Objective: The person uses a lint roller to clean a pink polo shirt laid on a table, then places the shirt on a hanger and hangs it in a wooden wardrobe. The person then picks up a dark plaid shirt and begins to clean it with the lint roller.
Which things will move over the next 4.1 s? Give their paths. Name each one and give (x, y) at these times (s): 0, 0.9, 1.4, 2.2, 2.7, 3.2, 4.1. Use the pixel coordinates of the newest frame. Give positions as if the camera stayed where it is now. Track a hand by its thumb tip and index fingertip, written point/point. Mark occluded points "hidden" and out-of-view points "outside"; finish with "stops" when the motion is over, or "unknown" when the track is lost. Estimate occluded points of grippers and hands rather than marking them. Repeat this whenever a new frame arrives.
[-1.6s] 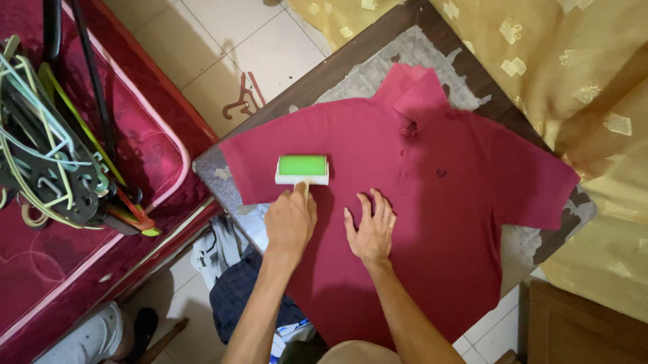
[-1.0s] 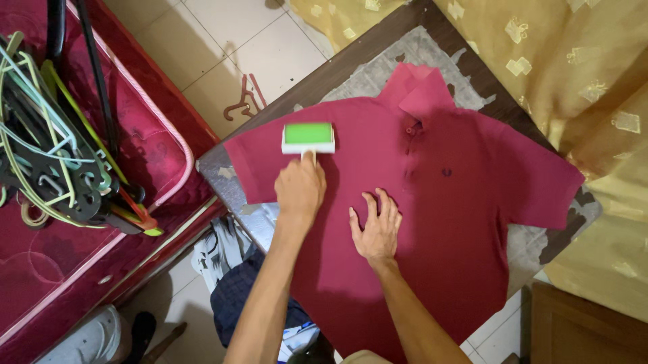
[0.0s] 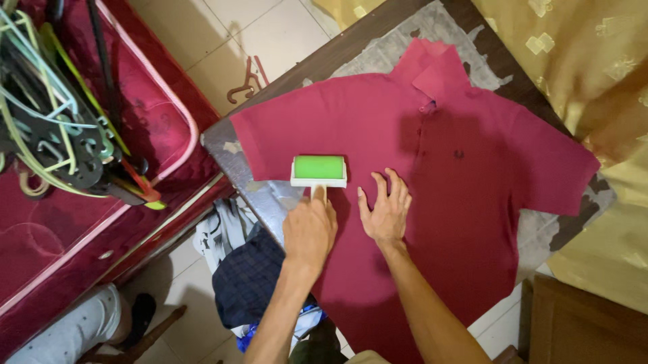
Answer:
green and white lint roller: (319, 174) (286, 156) (287, 177) (276, 110) (266, 160) (258, 133) (242, 124)
left hand: (328, 202)/(319, 195) (297, 180)/(288, 172) (298, 204)/(287, 193) (290, 133)/(281, 132) (276, 187)/(265, 173) (272, 153)/(264, 151) (253, 154)/(241, 141)

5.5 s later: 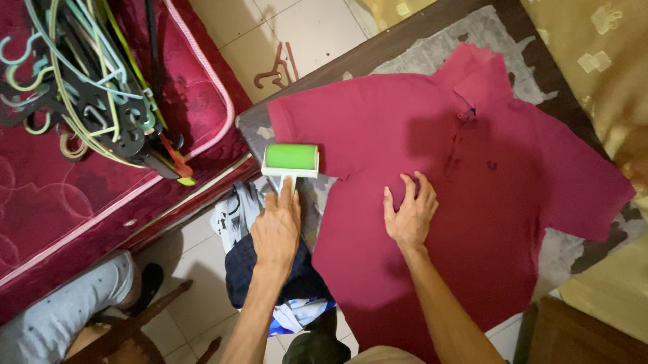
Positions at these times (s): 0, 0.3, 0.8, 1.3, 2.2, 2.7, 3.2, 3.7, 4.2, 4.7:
green and white lint roller: (291, 163) (321, 164) (318, 170) (318, 179) (429, 229) (543, 283) (585, 248) (581, 236) (604, 242) (597, 219)
left hand: (297, 198)/(286, 177) (321, 193)/(313, 174) (318, 204)/(311, 184) (319, 215)/(311, 194) (433, 269)/(419, 244) (533, 329)/(529, 284) (477, 287)/(464, 258) (469, 278)/(459, 253) (471, 276)/(464, 253) (442, 260)/(435, 243)
right hand: (386, 190)/(404, 175) (386, 192)/(403, 176) (385, 192)/(404, 176) (387, 194)/(404, 178) (448, 250)/(423, 247) (520, 301)/(512, 291) (588, 270)/(577, 259) (585, 258)/(582, 253) (604, 270)/(611, 266) (549, 273)/(578, 270)

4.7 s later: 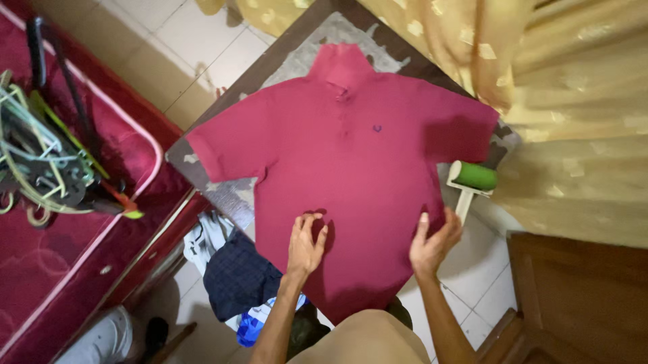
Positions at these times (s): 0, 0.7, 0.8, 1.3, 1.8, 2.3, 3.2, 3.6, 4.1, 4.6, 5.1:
light blue plastic hanger: (35, 131) (35, 131) (35, 131) (35, 131) (35, 131) (55, 122) (163, 113) (275, 139) (351, 147) (370, 125) (401, 88)
left hand: (325, 227)/(319, 214) (167, 215)/(161, 208) (131, 209)/(127, 203) (55, 174)/(39, 169) (56, 141)/(42, 142) (65, 147)/(55, 155) (106, 161)/(100, 153) (199, 161)/(202, 153) (280, 147)/(287, 141) (302, 106)/(297, 102) (317, 81)/(319, 76)
right hand: (424, 217)/(448, 209) (298, 208)/(304, 198) (276, 210)/(282, 201) (221, 201)/(226, 193) (227, 204)/(231, 196) (227, 207)/(229, 198) (237, 200)/(240, 192) (306, 161)/(313, 148) (360, 138)/(372, 114) (404, 107)/(402, 101) (432, 73)/(433, 69)

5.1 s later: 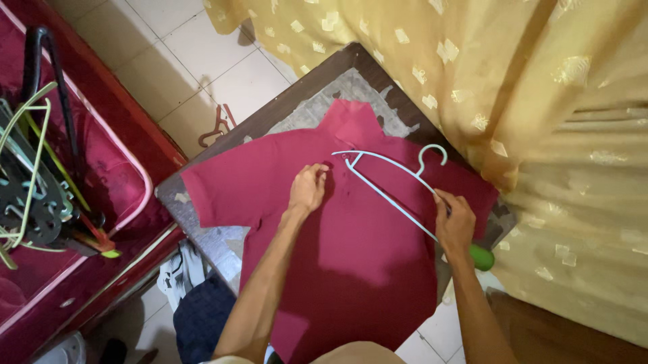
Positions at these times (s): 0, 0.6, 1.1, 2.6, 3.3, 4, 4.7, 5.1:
light blue plastic hanger: (403, 192) (411, 195) (412, 198) (345, 153) (340, 153) (340, 163) (339, 157) (339, 156)
left hand: (321, 176)/(323, 169) (338, 161)/(336, 157) (335, 161)/(330, 158) (326, 141)/(322, 137) (329, 154)/(328, 128) (335, 156)/(338, 150) (330, 148)/(331, 143) (328, 143)/(329, 141)
right hand: (438, 195)/(438, 189) (444, 215)/(446, 208) (446, 215)/(446, 207) (367, 154)/(366, 149) (359, 146)/(358, 144) (360, 155)/(363, 148) (398, 173)/(401, 170) (414, 176)/(416, 170)

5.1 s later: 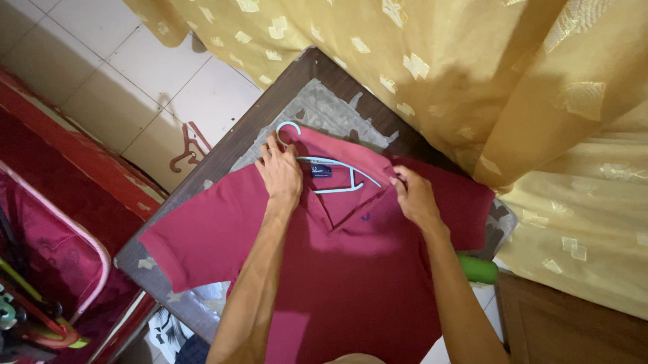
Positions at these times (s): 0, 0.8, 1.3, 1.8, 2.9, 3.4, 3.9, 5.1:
light blue plastic hanger: (306, 172) (312, 163) (318, 167) (324, 172) (315, 173) (317, 176) (318, 172) (320, 163)
left hand: (292, 158)/(293, 155) (311, 151)/(310, 143) (307, 148)/(283, 136) (306, 144)/(294, 148) (276, 155)/(282, 167) (267, 160)/(272, 181) (295, 185)/(261, 174) (308, 131)/(294, 117)
right hand: (393, 179)/(395, 171) (340, 177)/(342, 164) (322, 176)/(348, 149) (336, 160)/(338, 149) (366, 147)/(358, 151) (370, 145)/(368, 146) (355, 164)/(369, 147) (349, 155)/(358, 140)

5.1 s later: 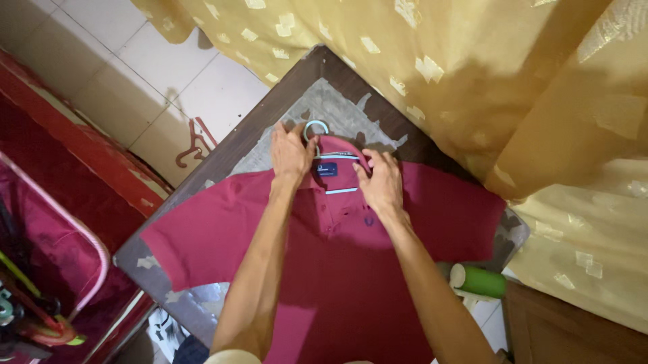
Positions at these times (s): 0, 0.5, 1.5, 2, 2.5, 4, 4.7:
light blue plastic hanger: (326, 170) (318, 154) (330, 165) stops
pink polo shirt: (334, 255) (324, 243) (330, 253) (336, 265) (337, 258) (332, 251) (333, 254)
left hand: (315, 137)/(301, 122) (304, 109)/(302, 110) (315, 226)/(316, 222) (324, 253)/(327, 241) (336, 238)/(330, 235) (330, 227)/(326, 229) (330, 227)/(323, 231)
right hand: (356, 164)/(366, 149) (356, 163)/(364, 147) (328, 233)/(342, 226) (337, 245)/(346, 236) (345, 237)/(347, 231) (334, 234)/(339, 226) (333, 238)/(337, 234)

